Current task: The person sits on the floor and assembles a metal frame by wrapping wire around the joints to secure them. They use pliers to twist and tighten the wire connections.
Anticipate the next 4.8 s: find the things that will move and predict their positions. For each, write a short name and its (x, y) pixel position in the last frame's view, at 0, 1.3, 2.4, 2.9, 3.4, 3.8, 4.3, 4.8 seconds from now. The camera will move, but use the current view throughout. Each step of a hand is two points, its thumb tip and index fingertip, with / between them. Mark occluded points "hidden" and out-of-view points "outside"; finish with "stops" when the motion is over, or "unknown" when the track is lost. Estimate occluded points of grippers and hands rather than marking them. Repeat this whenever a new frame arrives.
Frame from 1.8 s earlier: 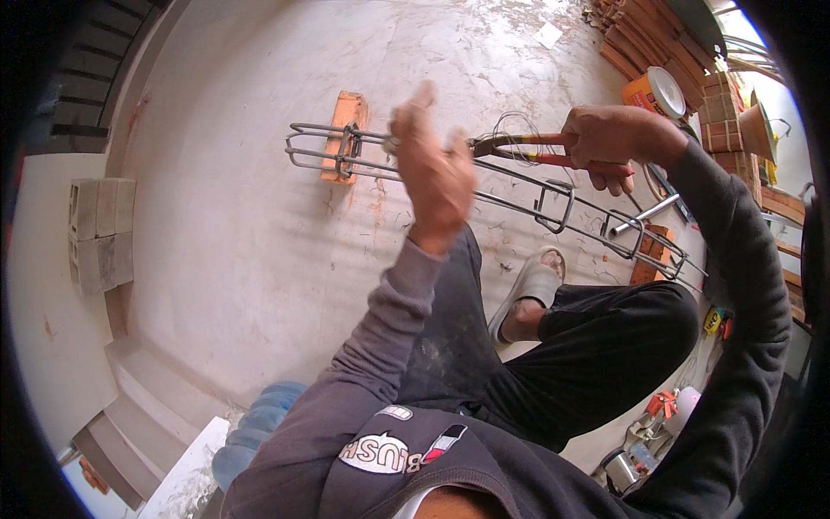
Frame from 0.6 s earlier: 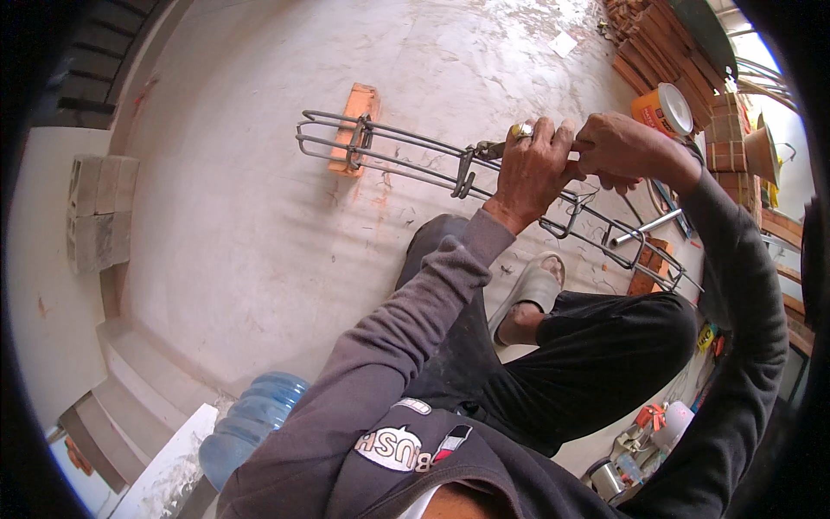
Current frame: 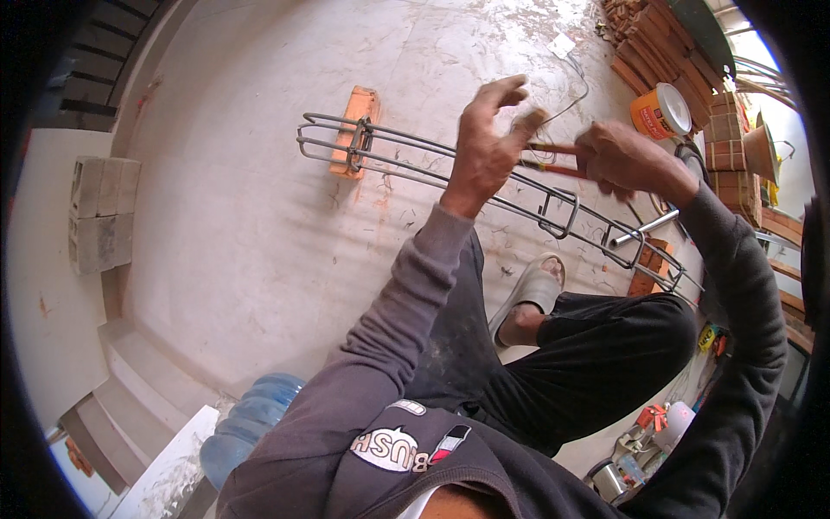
red-handled pliers: (532, 156) (538, 159) (545, 143) (536, 177) (550, 155) (545, 163) (543, 162) (546, 152)
long looped bundle of tie wire: (573, 93) (565, 253) hidden hidden hidden hidden hidden hidden
left hand: (544, 116)/(520, 83) (558, 172)/(559, 141) (569, 154)/(556, 119) (564, 177)/(567, 127) (583, 168)/(550, 95) (565, 164)/(564, 120) (564, 188)/(562, 131) (560, 165)/(564, 135)
right hand: (590, 157)/(593, 164) (569, 172)/(579, 155) (577, 137)/(574, 120) (576, 207)/(577, 221) (585, 156)/(589, 152) (582, 188)/(591, 184) (574, 167)/(595, 177) (578, 160)/(582, 130)

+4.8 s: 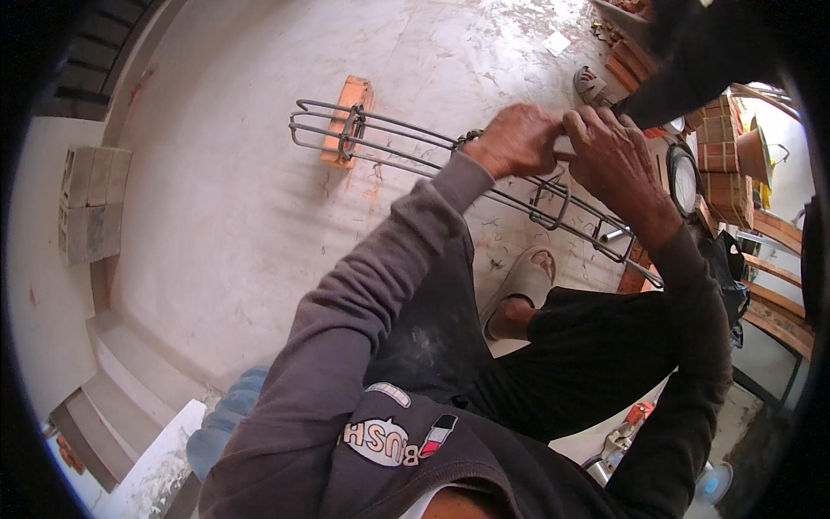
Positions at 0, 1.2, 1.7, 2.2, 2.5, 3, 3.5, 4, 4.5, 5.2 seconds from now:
red-handled pliers: (538, 143) (536, 163) (535, 159) (532, 146) (540, 161) (533, 168) (533, 178) (637, 84) (768, 201) (751, 228)
long looped bundle of tie wire: hidden hidden hidden hidden hidden (542, 110) (544, 94) (545, 74) hidden hidden
left hand: (552, 156)/(557, 126) (539, 162)/(542, 143) (546, 150)/(545, 131) (542, 151)/(541, 132) (530, 166)/(541, 115) (547, 175)/(547, 161) (524, 172)/(536, 150) (414, 142)/(402, 130) (341, 229)/(314, 216) (345, 232)/(317, 219)
right hand: (571, 150)/(575, 121) (559, 174)/(567, 161) (559, 166)/(571, 168) (569, 149)/(576, 134) (567, 166)/(576, 171) (564, 180)/(571, 160) (560, 186)/(555, 176) (655, 136)/(631, 94) (726, 248)/(739, 209) (709, 347)/(713, 332)

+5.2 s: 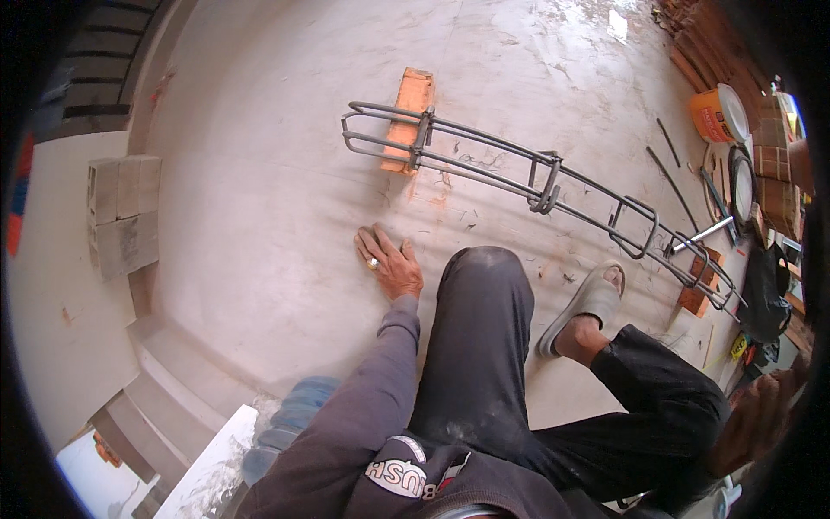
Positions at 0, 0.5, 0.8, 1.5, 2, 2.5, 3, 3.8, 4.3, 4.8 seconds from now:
red-handled pliers: hidden (799, 316) (776, 257) (724, 288) (655, 313) hidden hidden hidden hidden hidden
long looped bundle of tie wire: hidden hidden hidden (664, 365) (678, 340) (694, 375) stops
tangle of thin wire scraps: hidden hidden (783, 266) (741, 239) (633, 260) hidden hidden hidden hidden hidden
left hand: (406, 240)/(375, 227) (406, 241)/(376, 226) (407, 244)/(376, 226) (407, 241)/(379, 222) (419, 243)/(424, 236) unknown
right hand: (755, 396)/(761, 382) (754, 349)/(756, 326) (766, 314)/(750, 282) (721, 356)/(681, 311) (670, 382)/(643, 333) unknown

